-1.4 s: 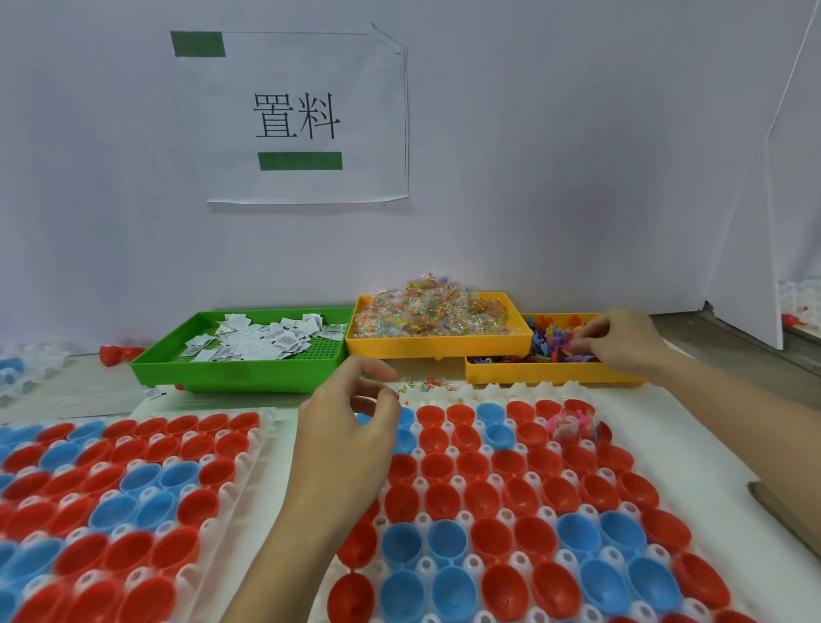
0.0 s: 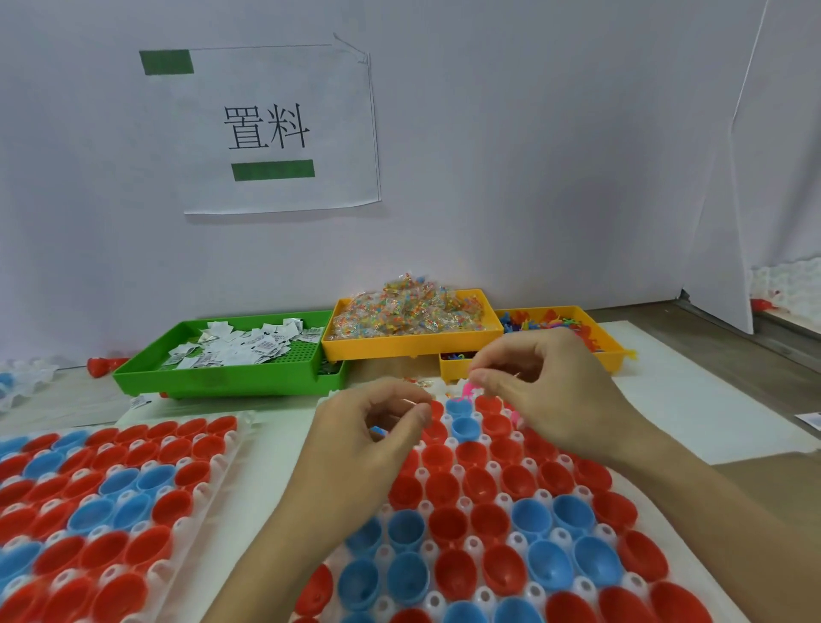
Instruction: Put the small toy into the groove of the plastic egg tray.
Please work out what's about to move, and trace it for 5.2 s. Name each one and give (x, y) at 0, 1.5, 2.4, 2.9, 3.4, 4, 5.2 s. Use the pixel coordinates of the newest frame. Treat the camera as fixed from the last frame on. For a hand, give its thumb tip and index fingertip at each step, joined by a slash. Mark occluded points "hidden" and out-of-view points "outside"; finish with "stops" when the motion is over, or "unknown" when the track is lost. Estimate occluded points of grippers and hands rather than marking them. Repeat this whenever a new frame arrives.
small pink toy: (470, 387) (495, 417) stops
clear packet of colorful beads: hidden hidden (440, 352) (469, 363) (468, 367) (463, 373) (497, 421)
left hand: (424, 408)/(438, 406) (389, 319)/(384, 317) (431, 328)/(437, 335) (458, 366)/(472, 354) (459, 348)/(466, 356) (461, 370)/(466, 373) (379, 352)/(384, 347)
right hand: (469, 373)/(467, 377) (496, 359)/(480, 358) (476, 358)/(470, 347) (480, 359)/(475, 350) (469, 376)/(471, 362) (468, 373)/(461, 361) (500, 399)/(480, 411)

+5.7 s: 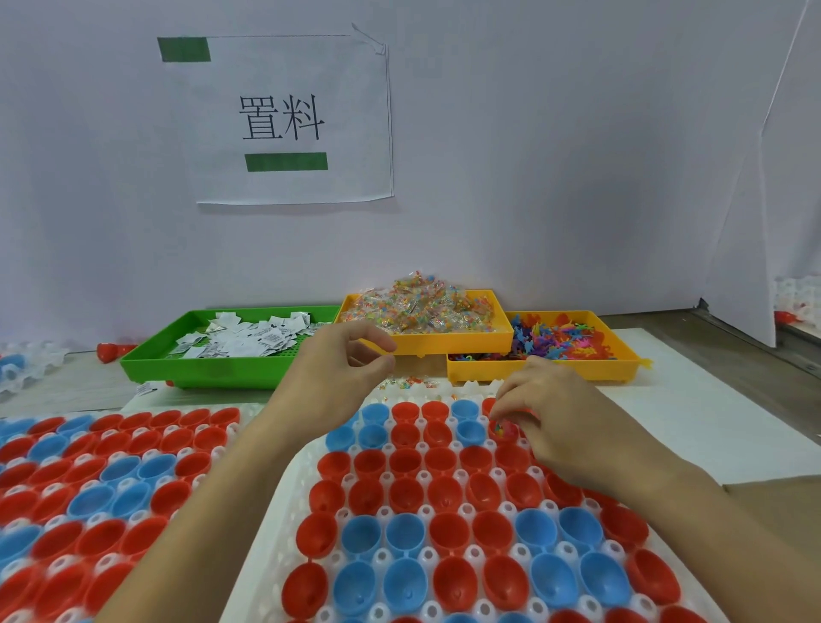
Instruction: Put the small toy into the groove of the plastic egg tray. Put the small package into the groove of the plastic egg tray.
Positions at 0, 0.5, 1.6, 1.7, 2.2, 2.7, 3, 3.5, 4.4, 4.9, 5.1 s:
small white paper packet: hidden hidden hidden (301, 319) (362, 326) (475, 339) (500, 336) (485, 365) (503, 417) stops
left hand: (391, 356)/(399, 352) (284, 315)/(297, 308) (299, 301)/(301, 304) (302, 303)/(301, 304) (351, 272)/(360, 289) (511, 338)/(492, 361) (478, 359)/(477, 361) (480, 360)/(473, 368) (482, 433)/(496, 405) (482, 430)/(500, 407) (481, 432)/(508, 400)
right hand: (499, 402)/(473, 401) (520, 389)/(482, 396) (517, 388)/(486, 392) (515, 388)/(483, 392) (507, 373)/(483, 364) (487, 372)/(476, 350) (504, 348)/(499, 350) (490, 364)/(490, 366) (502, 397)/(485, 392) (505, 399)/(474, 395) (503, 399)/(482, 394)

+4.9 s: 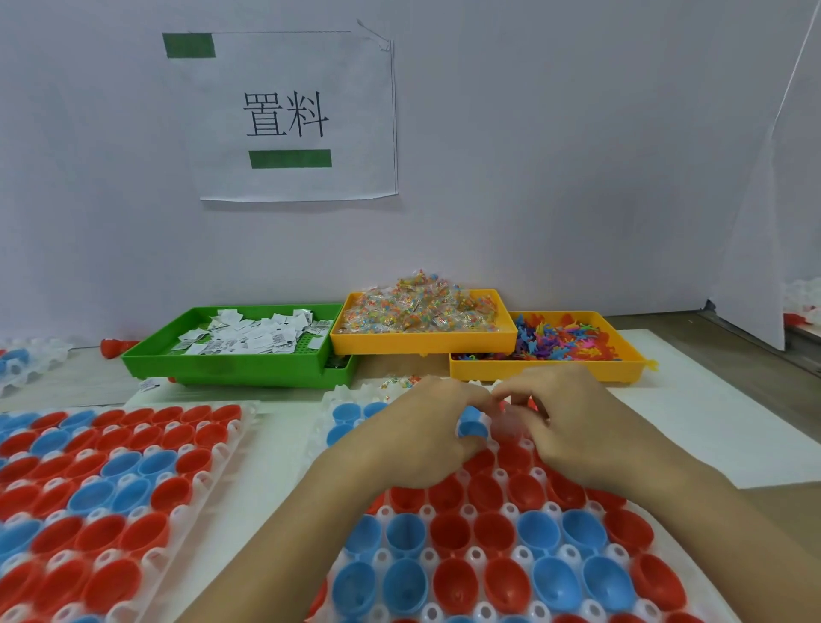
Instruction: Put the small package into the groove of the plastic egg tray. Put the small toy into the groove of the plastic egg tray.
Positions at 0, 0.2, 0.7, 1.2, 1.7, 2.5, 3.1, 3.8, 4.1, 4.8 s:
small blue toy: hidden hidden hidden hidden hidden hidden hidden (547, 320) (492, 320) (467, 379)
left hand: (485, 430)/(503, 407) (483, 432)/(511, 400) (481, 437)/(510, 415) (485, 431)/(519, 412) (471, 411)/(495, 407) (482, 420)/(509, 402) (378, 306)/(400, 303) (387, 305)/(409, 301) (420, 333)/(436, 332) (446, 354)/(443, 368)
right hand: (508, 399)/(476, 394) (506, 400)/(485, 394) (506, 400)/(486, 404) (507, 397)/(483, 403) (501, 399)/(480, 402) (522, 371)/(500, 366) (535, 332)/(531, 334) (551, 313)/(543, 309) (496, 310)/(488, 305) (463, 362)/(460, 369)

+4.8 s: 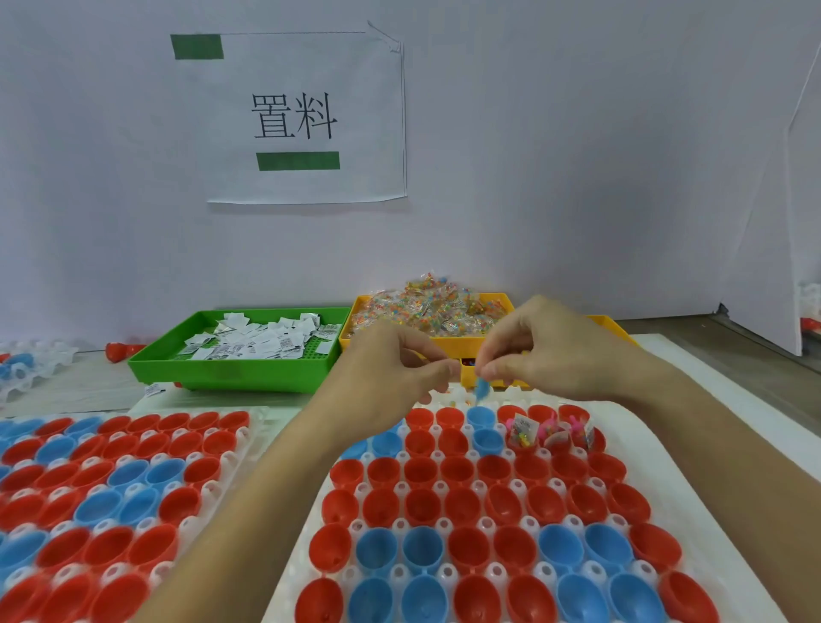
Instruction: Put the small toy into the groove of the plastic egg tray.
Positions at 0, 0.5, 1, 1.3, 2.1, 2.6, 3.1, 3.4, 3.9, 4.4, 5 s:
small blue toy: (482, 387) (485, 429) (487, 440) stops
clear packet of colorful beads: hidden hidden hidden (426, 318) (446, 310) (440, 315) (450, 343) (451, 348) (473, 393) (485, 434) (488, 436)
left hand: (461, 361)/(458, 375) (434, 341)/(435, 354) (396, 316)/(401, 328) (390, 313)/(397, 325) (455, 322)/(452, 313) (442, 327)/(441, 324) (470, 355)/(450, 339) (458, 357)/(455, 360) (472, 401)/(459, 381) (406, 347)/(399, 343) (284, 331)/(292, 329)
right hand: (478, 369)/(475, 377) (472, 411)/(470, 415) (440, 317)/(446, 312) (424, 313)/(437, 322) (455, 303)/(447, 312) (444, 316)/(440, 299) (456, 340)/(451, 340) (454, 346)/(449, 346) (479, 381)/(477, 389) (480, 416)/(474, 424) (478, 423)/(472, 427)

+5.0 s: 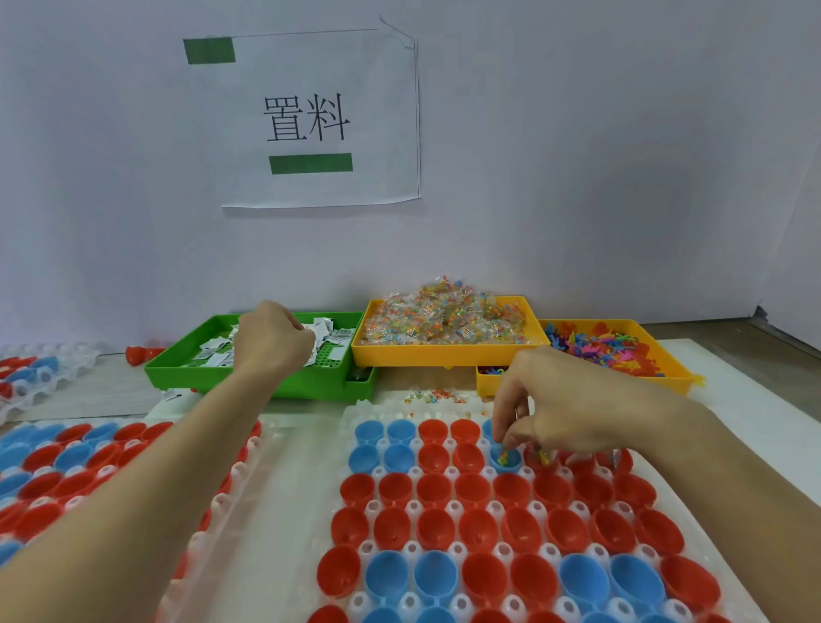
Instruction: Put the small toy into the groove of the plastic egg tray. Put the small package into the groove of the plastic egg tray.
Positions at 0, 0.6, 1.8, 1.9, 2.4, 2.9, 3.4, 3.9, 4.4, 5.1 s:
small white paper packet: hidden hidden (465, 362) (462, 357) (473, 365) (506, 447) (507, 458) stops
left hand: (296, 337)/(305, 335) (328, 343)/(333, 347) (465, 370)/(478, 357) (472, 369)/(482, 350) (473, 368)/(470, 347) (456, 368)/(456, 349) (454, 362)/(455, 352) (447, 360)/(448, 350) (434, 342)/(442, 341) (441, 343)/(449, 345)
right hand: (494, 438)/(488, 442) (496, 431)/(482, 423) (462, 364)/(466, 383) (467, 365)/(469, 379) (471, 359)/(472, 362) (499, 433)/(493, 432) (496, 453)/(491, 449) (505, 384)/(505, 388) (585, 346)/(581, 341) (590, 314)/(589, 312)

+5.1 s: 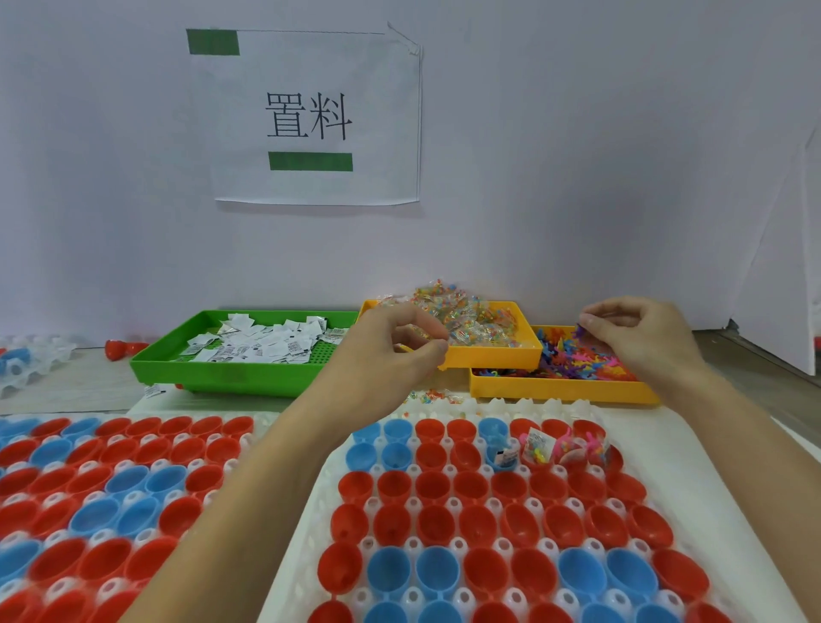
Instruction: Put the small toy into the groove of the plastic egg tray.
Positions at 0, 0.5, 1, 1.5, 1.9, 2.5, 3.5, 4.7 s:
small purple toy: (581, 331) (475, 346) (473, 420) (466, 443) stops
clear packet of colorful beads: hidden hidden hidden hidden hidden (485, 311) (500, 311) (466, 345)
left hand: (444, 342)/(452, 343) (470, 358)/(467, 361) (458, 413)/(452, 419) (462, 439)/(459, 430) (462, 427)/(458, 424) (426, 368)/(424, 377) (433, 346)/(439, 358) (466, 349)/(466, 348)
right hand: (581, 319)/(581, 317) (475, 333)/(472, 335) (469, 404)/(471, 412) (456, 429)/(460, 431) (455, 434)/(455, 430) (489, 314)/(487, 315) (511, 296)/(504, 303) (469, 346)/(463, 340)

